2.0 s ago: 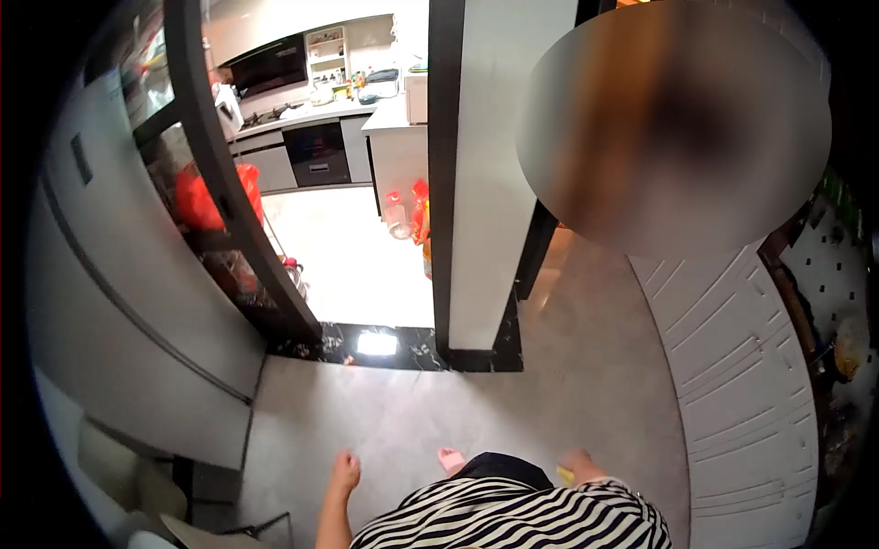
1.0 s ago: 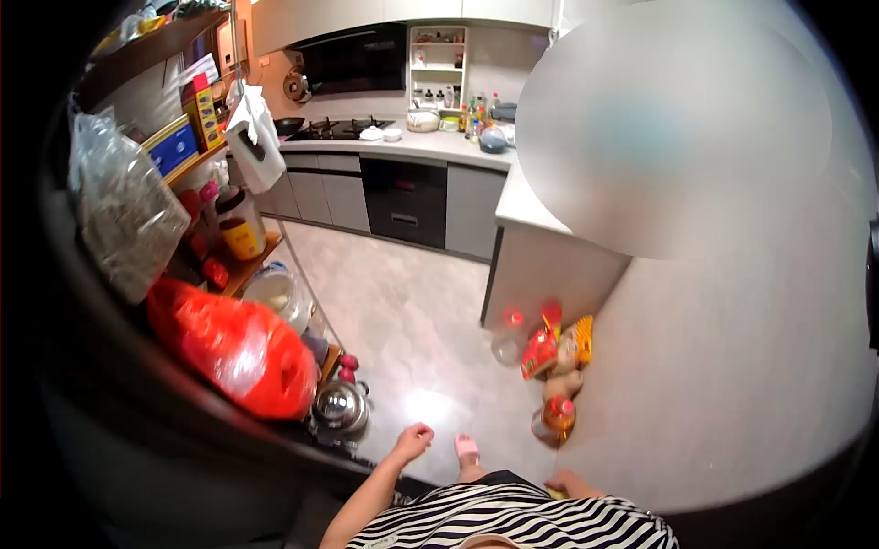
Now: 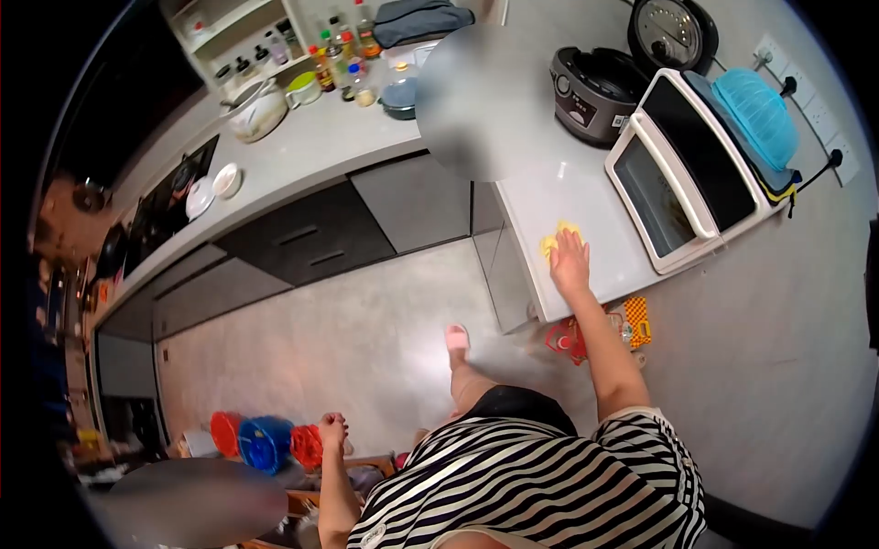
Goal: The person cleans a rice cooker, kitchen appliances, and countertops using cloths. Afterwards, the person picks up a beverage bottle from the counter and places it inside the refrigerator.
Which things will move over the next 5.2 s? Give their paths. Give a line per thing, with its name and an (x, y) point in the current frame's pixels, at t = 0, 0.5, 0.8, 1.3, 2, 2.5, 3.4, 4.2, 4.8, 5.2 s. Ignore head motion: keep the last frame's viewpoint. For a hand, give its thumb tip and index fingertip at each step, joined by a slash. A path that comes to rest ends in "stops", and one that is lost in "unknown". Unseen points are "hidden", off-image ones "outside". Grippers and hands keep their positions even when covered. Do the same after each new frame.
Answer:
yellow cleaning cloth: (558, 240) (497, 128) (577, 199) (545, 147) (639, 245) (621, 212) (590, 281) (693, 154) (665, 197) (649, 267)
left hand: (338, 415)/(340, 415) (368, 206)/(369, 206) (332, 156)/(324, 147) (338, 153)/(323, 150) (334, 154)/(322, 147) stops
right hand: (551, 250)/(559, 234) (477, 135)/(492, 121) (575, 212)/(587, 201) (523, 150)/(536, 143) (619, 224)/(628, 228) (604, 213)/(620, 210) (574, 292)/(585, 281) (694, 169)/(699, 153) (655, 213)/(667, 203) (639, 267)/(652, 269)

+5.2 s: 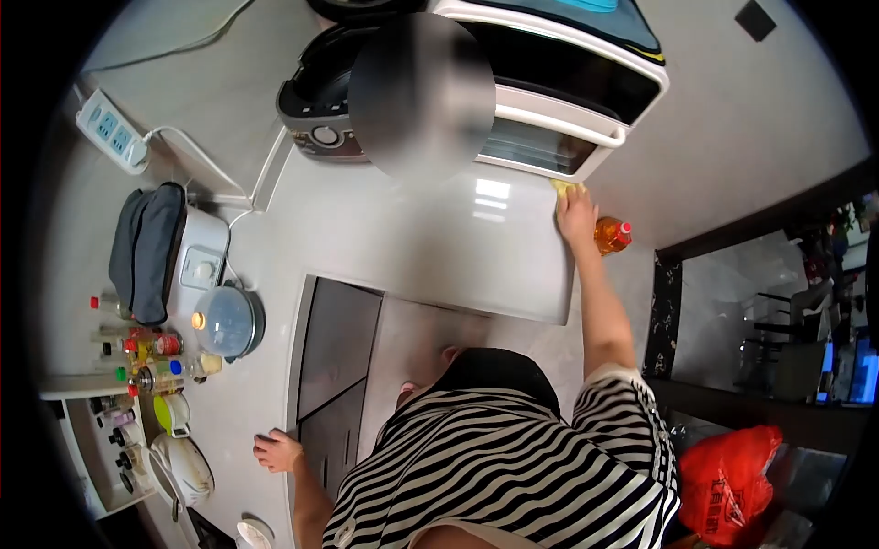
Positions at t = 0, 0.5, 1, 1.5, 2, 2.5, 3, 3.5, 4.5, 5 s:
yellow cleaning cloth: (567, 189) (393, 167) (298, 159) (290, 186) (284, 205) (363, 173) (361, 179) (367, 200) (277, 209) (241, 234)
right hand: (562, 200)/(569, 187) (368, 183)/(377, 168) (299, 174)/(303, 165) (290, 198)/(291, 196) (291, 214)/(287, 209) (352, 188)/(353, 186) (363, 194)/(359, 181) (374, 212)/(368, 203) (272, 231)/(270, 217) (245, 244)/(242, 240)

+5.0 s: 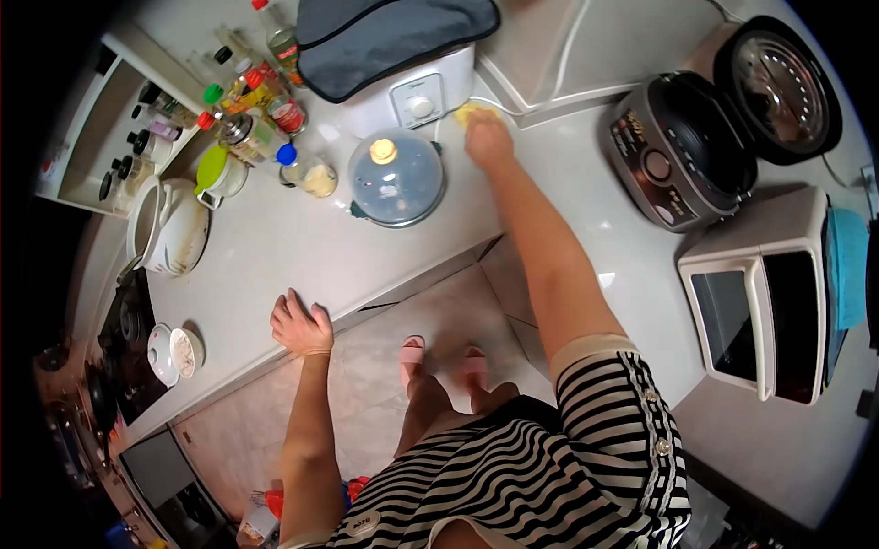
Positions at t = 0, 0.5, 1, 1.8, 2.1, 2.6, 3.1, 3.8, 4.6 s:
yellow cleaning cloth: (474, 114) (470, 174) (618, 412) (342, 281) (479, 213) (244, 260) (311, 244) stops
blue-capped beverage bottle: (309, 172) (309, 172) (309, 172) (309, 172) (309, 172) (309, 172) (309, 172) (309, 172) (334, 232)
round egg cooker with blue domed lid: (396, 177) (396, 177) (396, 177) (396, 177) (396, 177) (396, 177) (396, 177) (407, 176) (413, 175)
left hand: (314, 306)/(289, 291) (314, 307)/(290, 290) (313, 303)/(293, 288) (317, 307)/(291, 293) (302, 316)/(286, 300) (229, 318)/(221, 306) (233, 319)/(227, 310) (355, 190)/(354, 183) (358, 242)/(337, 211)
right hand: (472, 127)/(470, 120) (474, 194)/(474, 176) (611, 436)/(611, 419) (344, 305)/(336, 290) (473, 232)/(478, 212) (253, 275)/(248, 262) (315, 242)/(330, 215) (439, 160)/(455, 157) (418, 223)/(424, 179)

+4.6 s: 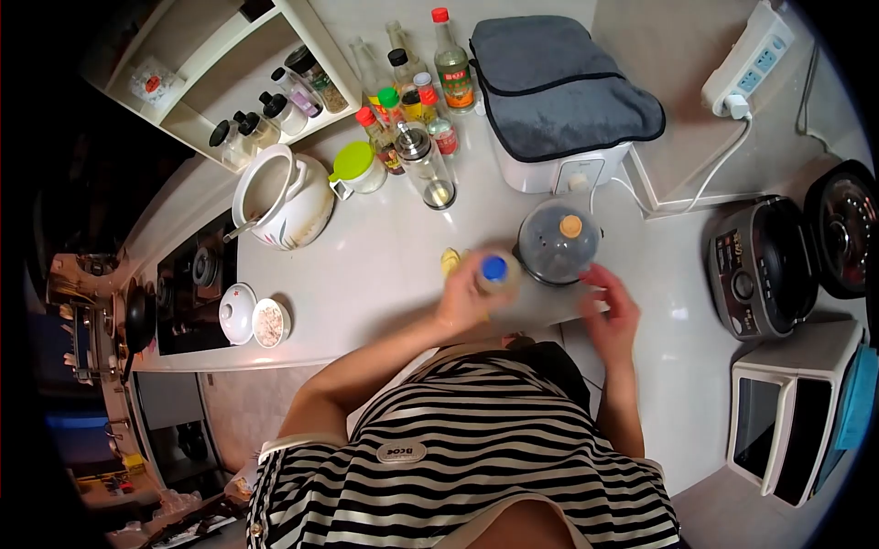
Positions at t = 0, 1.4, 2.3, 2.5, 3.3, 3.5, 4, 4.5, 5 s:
yellow cleaning cloth: (450, 262) (407, 289) (338, 274) (338, 274) hidden hidden hidden hidden hidden
blue-capped beverage bottle: (493, 279) (669, 309) (679, 492) outside outside outside outside outside hidden
left hand: (511, 293)/(499, 260) (414, 324)/(415, 293) (471, 314)/(478, 297) (599, 505)/(625, 498) outside outside outside outside unknown
right hand: (578, 301)/(591, 266) (695, 295)/(732, 296) (707, 504)/(721, 489) outside outside outside outside unknown

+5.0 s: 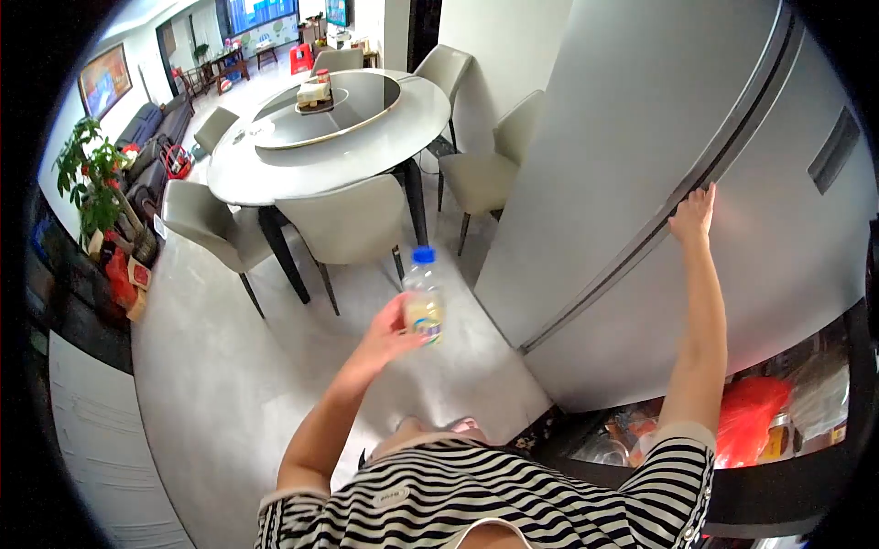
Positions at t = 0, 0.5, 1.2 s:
blue-capped beverage bottle: (423, 298) (619, 233) (728, 199)
silver refrigerator door: (755, 261) (768, 285) (816, 421)
left hand: (428, 340)/(425, 298) (615, 263)/(614, 226) (723, 219)/(720, 195)
right hand: (676, 217)/(688, 208) (673, 289)/(687, 289) (696, 462)/(694, 476)

